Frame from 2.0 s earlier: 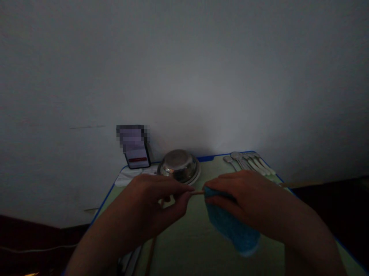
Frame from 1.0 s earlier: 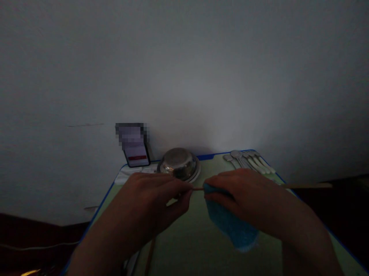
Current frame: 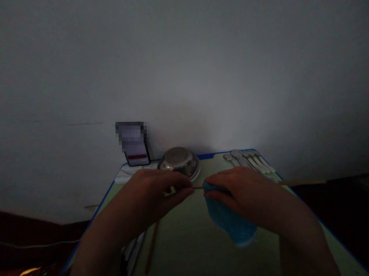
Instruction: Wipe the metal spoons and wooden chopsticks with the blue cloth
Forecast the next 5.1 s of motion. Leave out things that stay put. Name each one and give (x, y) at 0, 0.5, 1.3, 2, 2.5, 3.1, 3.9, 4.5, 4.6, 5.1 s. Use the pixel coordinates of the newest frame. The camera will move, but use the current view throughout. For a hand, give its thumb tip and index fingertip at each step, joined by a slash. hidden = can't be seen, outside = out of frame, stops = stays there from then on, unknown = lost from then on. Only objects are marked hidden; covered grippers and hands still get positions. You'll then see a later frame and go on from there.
blue cloth: (230, 215) (230, 216) (230, 216) (231, 216) (228, 212) (241, 199) (234, 212) (232, 216) stops
wooden chopstick: (246, 186) (244, 185) (245, 185) (245, 185) (237, 186) (208, 177) (219, 184) (222, 185) stops
left hand: (189, 191)/(193, 188) (186, 194)/(191, 195) (189, 193)/(191, 195) (186, 190)/(188, 194) (183, 186)/(186, 185) (156, 176)/(157, 174) (179, 192)/(177, 199) (186, 196)/(181, 209) (186, 196)/(182, 207) (190, 196)/(187, 209)
right hand: (208, 194)/(209, 195) (207, 195)/(206, 195) (207, 195)/(206, 195) (206, 194)/(207, 195) (207, 192)/(207, 191) (224, 183)/(220, 180) (205, 190)/(213, 197) (201, 194)/(210, 199) (201, 194)/(210, 199) (199, 197)/(211, 202)

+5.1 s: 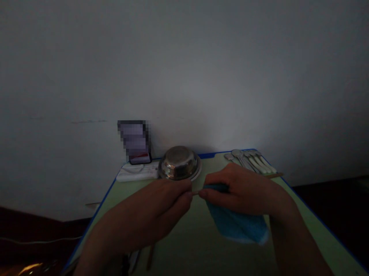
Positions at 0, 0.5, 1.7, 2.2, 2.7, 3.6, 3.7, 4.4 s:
blue cloth: (236, 219) (236, 219) (236, 219) (236, 218) (233, 218) (226, 212) stops
left hand: (192, 196)/(188, 209) (194, 199)/(187, 210) (195, 199)/(187, 209) (196, 199)/(187, 209) (193, 195)/(186, 209) (194, 193)/(189, 201) (195, 192)/(189, 203) (198, 195)/(192, 206)
right hand: (201, 196)/(212, 202) (200, 196)/(212, 201) (199, 196)/(211, 201) (200, 197)/(213, 201) (201, 196)/(211, 201) (205, 191)/(205, 195) (203, 192)/(205, 196) (203, 194)/(206, 200)

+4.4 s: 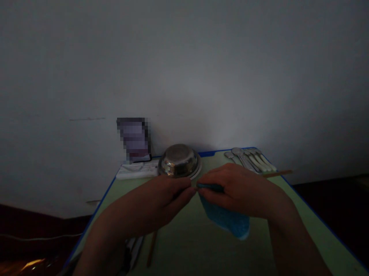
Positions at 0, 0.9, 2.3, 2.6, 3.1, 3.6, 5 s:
blue cloth: (225, 212) (227, 214) (239, 207) (225, 202) (232, 163) (234, 152) hidden
wooden chopstick: (229, 182) (227, 184) (202, 172) (204, 173) (226, 167) (218, 179) (208, 173)
left hand: (197, 193)/(191, 204) (187, 192)/(184, 199) (148, 158)/(152, 157) (157, 166)/(163, 166) (177, 167)/(178, 164) (200, 215)/(197, 221) (177, 201)/(179, 207)
right hand: (202, 192)/(205, 198) (204, 190)/(209, 195) (215, 184)/(218, 189) (203, 180)/(209, 186) (238, 128)/(229, 147) (245, 131)/(242, 139) unknown

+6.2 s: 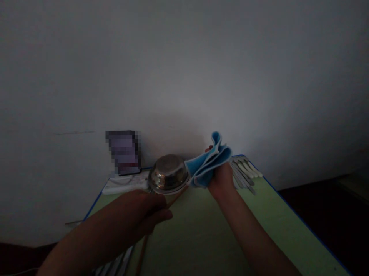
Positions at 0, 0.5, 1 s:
blue cloth: (208, 161) (182, 171) (184, 163)
wooden chopstick: (186, 189) (187, 176) (180, 175)
left hand: (172, 213)/(158, 227) (178, 207)/(170, 215) (174, 201)/(159, 218)
right hand: (212, 149)/(213, 152) (196, 153)/(189, 153) (207, 152)/(200, 152)

